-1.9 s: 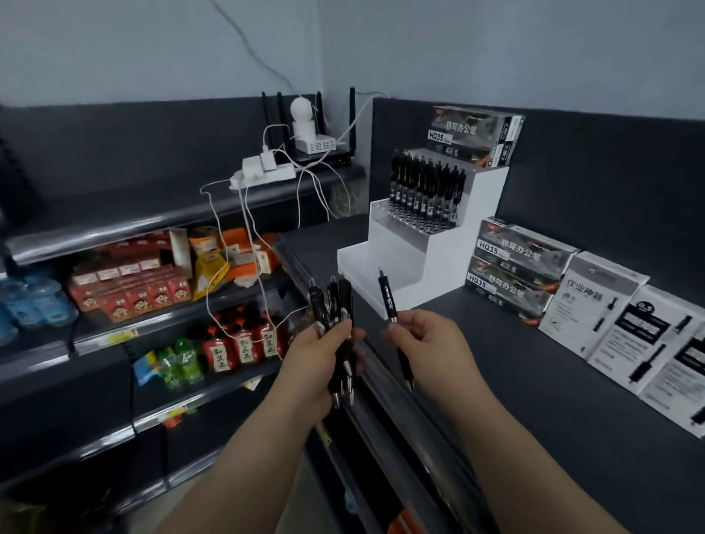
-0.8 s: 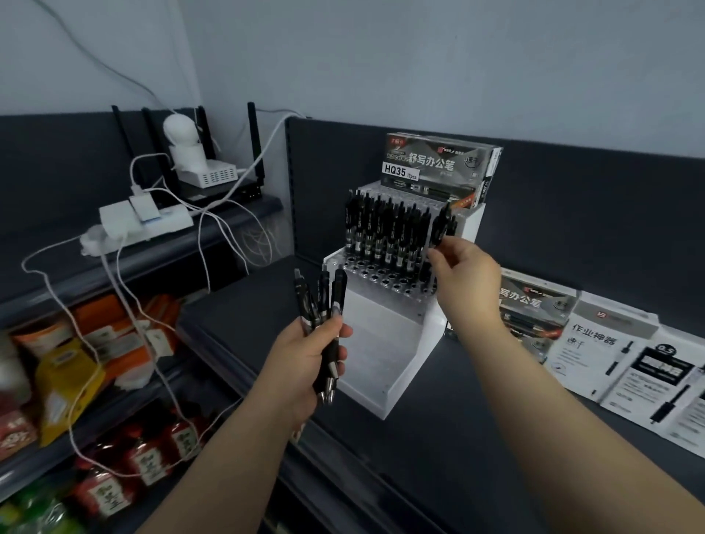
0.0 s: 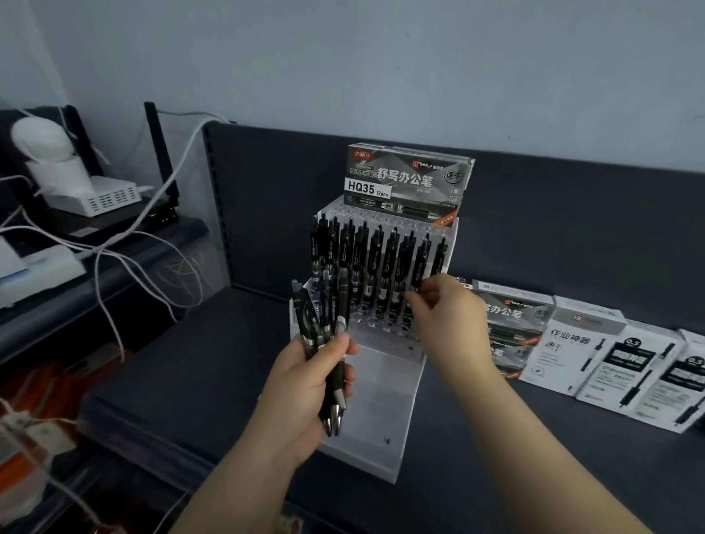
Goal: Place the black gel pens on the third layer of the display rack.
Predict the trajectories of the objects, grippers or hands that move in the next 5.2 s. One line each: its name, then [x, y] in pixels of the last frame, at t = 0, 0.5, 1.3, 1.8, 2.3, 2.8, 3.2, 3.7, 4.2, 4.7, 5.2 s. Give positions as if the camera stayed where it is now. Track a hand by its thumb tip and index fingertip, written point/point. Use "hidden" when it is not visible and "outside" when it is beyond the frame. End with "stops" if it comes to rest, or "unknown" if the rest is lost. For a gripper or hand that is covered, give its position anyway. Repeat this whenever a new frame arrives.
bunch of black gel pens: [328, 355] [343, 354] [337, 323] [335, 324] [319, 329] [295, 330] [240, 313] [223, 313] [233, 321] [233, 315] [228, 314]
black gel pen: hidden [365, 336] [456, 261] [434, 285] [431, 285] [412, 281] hidden hidden hidden hidden hidden
black gel pen: hidden hidden hidden hidden hidden [314, 320] [328, 244] [313, 262] stops
black gel pen: hidden hidden hidden hidden hidden hidden hidden hidden [257, 301] [329, 260] [324, 263]
left hand: [346, 335]/[351, 335] [371, 341]/[376, 326] [353, 310]/[361, 311] [353, 316]/[360, 315] [342, 318]/[345, 316] [318, 316]/[329, 312] [260, 301]/[269, 299] [238, 301]/[245, 304] [253, 312]/[272, 307] [248, 308]/[263, 299] [244, 301]/[257, 301]
right hand: [411, 289]/[418, 284] [362, 324]/[362, 330] [452, 261]/[449, 257] [429, 287]/[436, 286] [427, 289]/[434, 294] [312, 314]/[302, 319] [328, 239]/[327, 241] [308, 259]/[319, 268] [259, 291]/[254, 306] [327, 248]/[341, 231] [320, 267]/[328, 274]

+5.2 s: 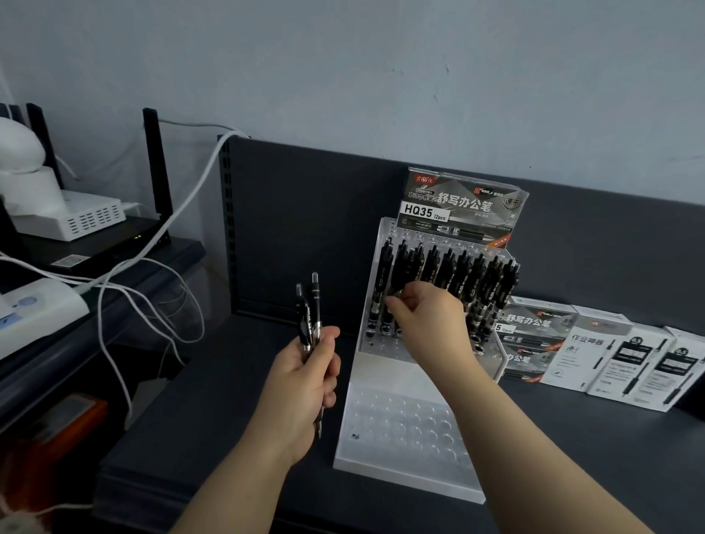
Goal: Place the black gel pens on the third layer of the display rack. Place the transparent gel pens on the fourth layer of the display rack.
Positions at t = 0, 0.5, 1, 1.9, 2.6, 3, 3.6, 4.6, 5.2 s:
bunch of black gel pens: [313, 349] [317, 349] [334, 354] hidden hidden hidden hidden hidden hidden
black gel pen: hidden hidden [357, 332] [411, 289] [414, 286] [414, 286] [414, 286] hidden hidden
black gel pen: hidden hidden hidden [343, 334] [389, 342] [436, 288] [425, 293] hidden hidden
left hand: [331, 334]/[343, 332] [330, 330]/[339, 342] [350, 332]/[374, 341] [345, 314]/[361, 327] [394, 329]/[404, 319] [383, 320]/[393, 301] [371, 321]/[369, 308] outside outside
right hand: [391, 292]/[395, 298] [394, 293]/[394, 295] [362, 328]/[353, 342] [405, 292]/[410, 291] [386, 325]/[385, 323] [434, 283]/[430, 285] [426, 288]/[435, 302] outside outside

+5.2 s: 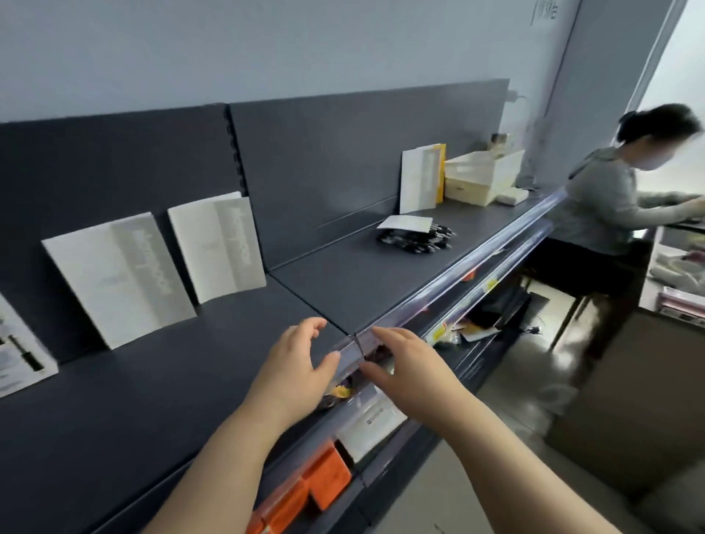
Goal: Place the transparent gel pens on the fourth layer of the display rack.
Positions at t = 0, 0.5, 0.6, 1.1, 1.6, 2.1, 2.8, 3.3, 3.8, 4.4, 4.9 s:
bunch of transparent gel pens: hidden hidden hidden hidden [424, 239] [410, 236] [426, 227] [366, 281] outside hidden hidden
bunch of transparent gel pens: hidden hidden hidden hidden [435, 231] [431, 219] [445, 213] hidden hidden hidden hidden
left hand: [335, 346]/[326, 314] [412, 258]/[401, 253] [415, 252]/[404, 248] [416, 235]/[405, 238] [424, 227]/[413, 226] [415, 232]/[414, 236] [427, 223]/[428, 219] [367, 271]/[364, 261] outside/[175, 511] unknown
right hand: [356, 358]/[368, 316] [446, 252]/[443, 243] [449, 242]/[445, 238] [436, 224]/[439, 228] [428, 227]/[428, 227] [423, 217]/[433, 217] [442, 218]/[445, 216] [369, 276]/[364, 281] outside unknown

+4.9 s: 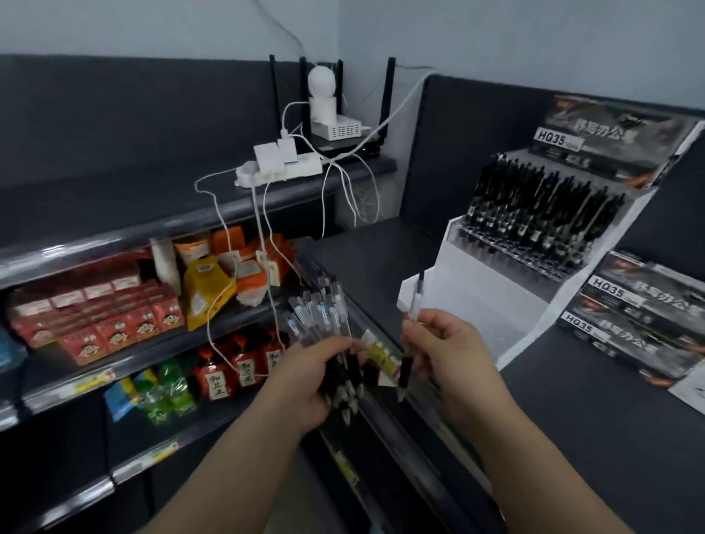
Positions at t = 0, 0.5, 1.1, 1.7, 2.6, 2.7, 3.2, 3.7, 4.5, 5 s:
bunch of transparent gel pens: [329, 350] [375, 279] [383, 261] [388, 255] [385, 247] [385, 244] [387, 246] [385, 247] [394, 251] [394, 247]
transparent gel pen: [411, 336] [456, 272] [464, 244] [441, 254] stops
transparent gel pen: hidden hidden hidden hidden [408, 246] [422, 246] [461, 247] [455, 265] [450, 257] [450, 257]
transparent gel pen: hidden hidden hidden hidden hidden hidden hidden hidden [418, 241] [465, 257]
left hand: [351, 343]/[362, 349] [393, 278]/[400, 281] [397, 260]/[402, 263] [402, 260]/[405, 259] [402, 243]/[413, 250] [401, 242]/[411, 245] [405, 246]/[408, 246] [403, 249]/[405, 248] [410, 254]/[419, 253] [415, 244]/[416, 245]
right hand: [401, 322]/[398, 329] [447, 277]/[441, 273] [458, 247]/[455, 241] [436, 250]/[437, 256] [400, 254]/[401, 252] [414, 254]/[411, 249] [454, 254]/[453, 248] [447, 270]/[444, 275] [417, 242]/[407, 245] [463, 257]/[467, 257]

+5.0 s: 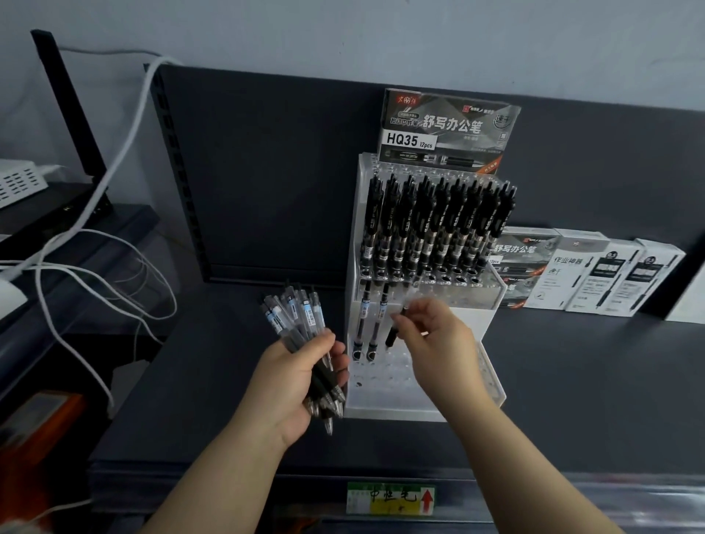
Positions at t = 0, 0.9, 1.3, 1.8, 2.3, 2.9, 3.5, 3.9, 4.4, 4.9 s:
bunch of transparent gel pens: [308, 355] [303, 362] [319, 366] [357, 372] [334, 393] [356, 387] [372, 385] [366, 387] [364, 390] [378, 394]
transparent gel pen: hidden hidden hidden [372, 356] [411, 313] [408, 322] stops
transparent gel pen: hidden hidden hidden hidden hidden hidden [441, 344] [425, 318] [423, 322] [432, 325]
left hand: [335, 333]/[339, 334] [329, 345]/[336, 342] [348, 346]/[354, 346] [379, 341]/[390, 342] [360, 359]/[360, 361] [379, 355]/[384, 350] [405, 360]/[398, 350] [397, 366]/[392, 355] [388, 373]/[390, 357] [401, 372]/[399, 359]
right hand: [397, 312]/[403, 310] [389, 328]/[392, 334] [391, 328]/[394, 330] [375, 363]/[372, 376] [413, 319]/[408, 319] [395, 360]/[393, 365] [432, 352]/[434, 354] [428, 325]/[417, 321] [430, 332]/[426, 346] [425, 336]/[430, 336]

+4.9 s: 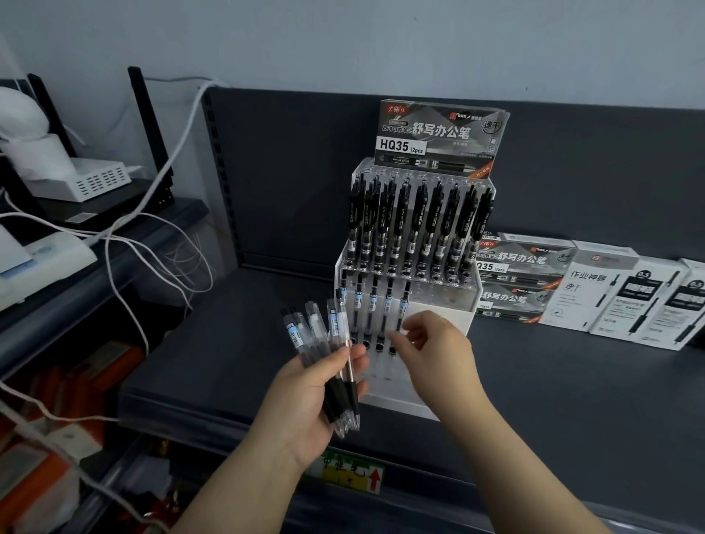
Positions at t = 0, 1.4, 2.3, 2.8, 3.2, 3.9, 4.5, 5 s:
bunch of transparent gel pens: [329, 366] [337, 367] [337, 370] [335, 374] [348, 377] [341, 373] [356, 373] [373, 376]
transparent gel pen: hidden hidden hidden hidden [374, 376] [448, 321] stops
left hand: [353, 350]/[356, 340] [365, 350]/[370, 344] [369, 351]/[372, 343] [355, 350]/[369, 347] [374, 353]/[389, 348] [357, 343]/[368, 344] [374, 345]/[390, 349] [401, 351]/[417, 345]
right hand: [393, 326]/[399, 327] [410, 329]/[414, 332] [428, 329]/[423, 327] [432, 340]/[433, 353] [383, 366]/[371, 367] [446, 332]/[439, 333] [433, 336]/[439, 339] [420, 354]/[419, 358]

